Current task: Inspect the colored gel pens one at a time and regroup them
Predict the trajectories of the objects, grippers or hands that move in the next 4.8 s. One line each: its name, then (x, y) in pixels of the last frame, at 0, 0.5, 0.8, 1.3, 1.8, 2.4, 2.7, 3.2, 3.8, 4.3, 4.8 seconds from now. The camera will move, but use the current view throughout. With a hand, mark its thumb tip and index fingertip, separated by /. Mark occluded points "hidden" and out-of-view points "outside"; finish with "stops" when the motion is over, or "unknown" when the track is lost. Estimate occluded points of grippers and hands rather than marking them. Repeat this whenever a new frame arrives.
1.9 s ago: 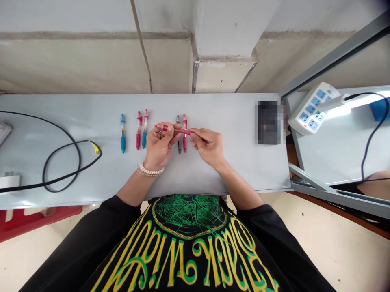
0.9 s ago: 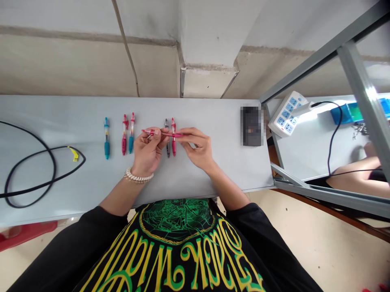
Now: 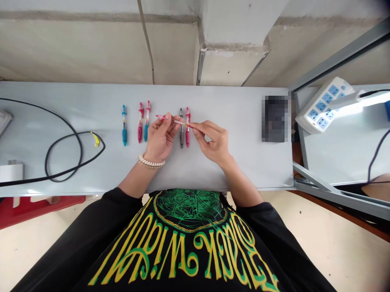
pink gel pen: (180, 122) (189, 125) (183, 125) (186, 128) (180, 125) stops
left hand: (170, 112)/(172, 117) (164, 111)/(170, 116) (171, 111)/(173, 118) (179, 116)/(177, 122) (174, 116)/(173, 120) (174, 115)/(173, 120) (170, 115)/(162, 111) (168, 116)/(161, 110) (172, 116)/(161, 111) (171, 117)/(162, 110) (173, 116)/(159, 107)
right hand: (196, 130)/(187, 126) (198, 130)/(191, 128) (197, 133)/(189, 130) (193, 134)/(196, 123) (196, 132)/(191, 129) (197, 131)/(191, 130) (199, 133)/(189, 131) (195, 135)/(186, 131) (196, 135)/(186, 131) (192, 134)/(188, 133) (191, 133)/(189, 134)

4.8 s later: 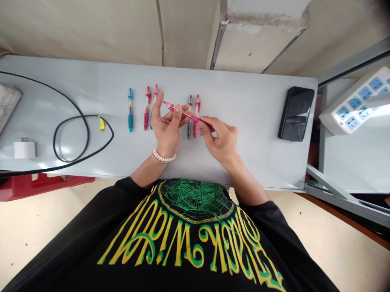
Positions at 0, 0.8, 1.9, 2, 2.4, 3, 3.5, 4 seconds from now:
pink gel pen: (187, 114) (187, 112) (183, 114) (180, 113) (169, 130) (166, 109) (159, 107) (159, 107)
pink gel pen: (197, 116) (197, 116) (197, 116) (197, 116) (197, 116) (199, 114) (198, 106) (186, 113)
left hand: (182, 103)/(167, 91) (179, 102)/(169, 93) (179, 102)/(174, 101) (171, 97)/(172, 100) (147, 98)/(160, 104) (166, 115)/(165, 96) (183, 105)/(177, 97) (184, 107)/(178, 110)
right hand: (201, 123)/(197, 124) (201, 124)/(198, 117) (195, 128)/(190, 132) (192, 130)/(189, 132) (196, 126)/(196, 119) (196, 132)/(195, 132) (206, 124)/(203, 118) (206, 119)/(196, 122)

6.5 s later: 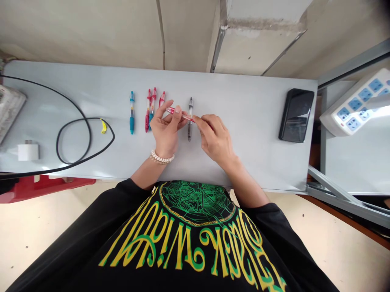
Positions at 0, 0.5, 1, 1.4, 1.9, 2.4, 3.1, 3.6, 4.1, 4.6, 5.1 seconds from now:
pink gel pen: (186, 116) (188, 118) (189, 117) (187, 117) (189, 118) (187, 116) (187, 117) (184, 118) (166, 129) (173, 114) (162, 114)
left hand: (179, 104)/(173, 101) (183, 108)/(175, 101) (181, 104)/(172, 101) (182, 107)/(172, 97) (182, 105)/(167, 94) (180, 104)/(169, 96) (180, 104)/(167, 94) (180, 105)/(179, 105) (148, 92)/(167, 114) (184, 121)/(177, 101) (167, 116)/(164, 96)
right hand: (205, 127)/(190, 118) (201, 128)/(192, 124) (202, 126)/(197, 121) (202, 127)/(195, 125) (199, 127)/(198, 118) (202, 126)/(199, 119) (201, 127)/(197, 120) (196, 128)/(193, 131) (194, 131)/(193, 125) (190, 135)/(189, 133) (198, 131)/(195, 133)

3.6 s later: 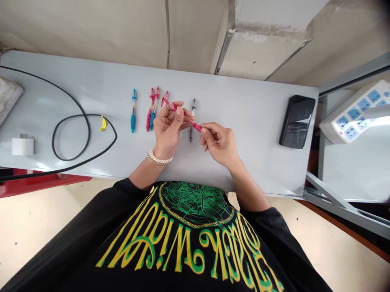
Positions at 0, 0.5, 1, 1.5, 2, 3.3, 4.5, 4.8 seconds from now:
pink gel pen: (188, 119) (168, 129) (176, 114) (165, 114) stops
left hand: (185, 106)/(183, 105) (152, 91)/(170, 114) (186, 122)/(180, 101) (169, 116)/(167, 95) (186, 109)/(179, 107) (186, 107)/(179, 111) (187, 108)/(183, 110) (189, 110)/(184, 111)
right hand: (199, 130)/(195, 133) (197, 132)/(196, 127) (192, 136)/(191, 134) (200, 133)/(196, 134) (200, 126)/(196, 128) (202, 128)/(196, 126) (206, 131)/(199, 118) (206, 128)/(205, 119)

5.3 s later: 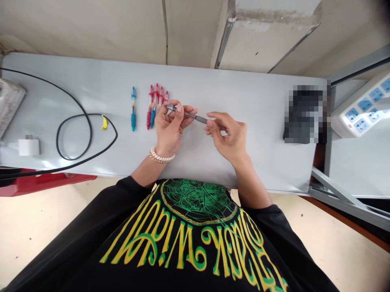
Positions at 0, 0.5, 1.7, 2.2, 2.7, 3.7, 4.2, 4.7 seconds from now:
gray gel pen: (191, 115) (191, 115) (173, 130) (185, 116) (164, 113) hidden hidden hidden
bunch of colored gel pens: hidden hidden hidden (153, 110) (153, 108) (198, 138) (197, 135) (198, 123)
left hand: (184, 103)/(178, 104) (184, 103)/(178, 104) (155, 97)/(167, 108) (193, 122)/(185, 98) (172, 112)/(138, 90) (215, 133)/(208, 125) (216, 128)/(204, 127) (216, 123)/(201, 119)
right hand: (207, 124)/(204, 118) (205, 125)/(201, 118) (201, 128)/(199, 120) (194, 135)/(191, 127) (195, 137)/(192, 130) (185, 140)/(186, 123) unknown

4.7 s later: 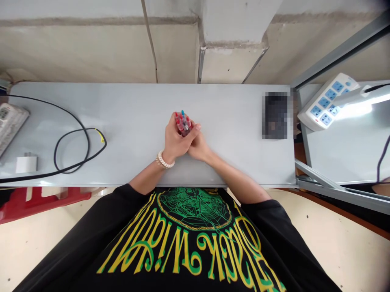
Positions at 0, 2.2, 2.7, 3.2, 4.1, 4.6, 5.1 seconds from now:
right hand: (178, 140)/(178, 122) (184, 128)/(186, 132) (185, 125)/(187, 128) (183, 126)/(184, 131) (190, 152)/(189, 137) (188, 155)/(183, 139) (186, 156)/(184, 135)

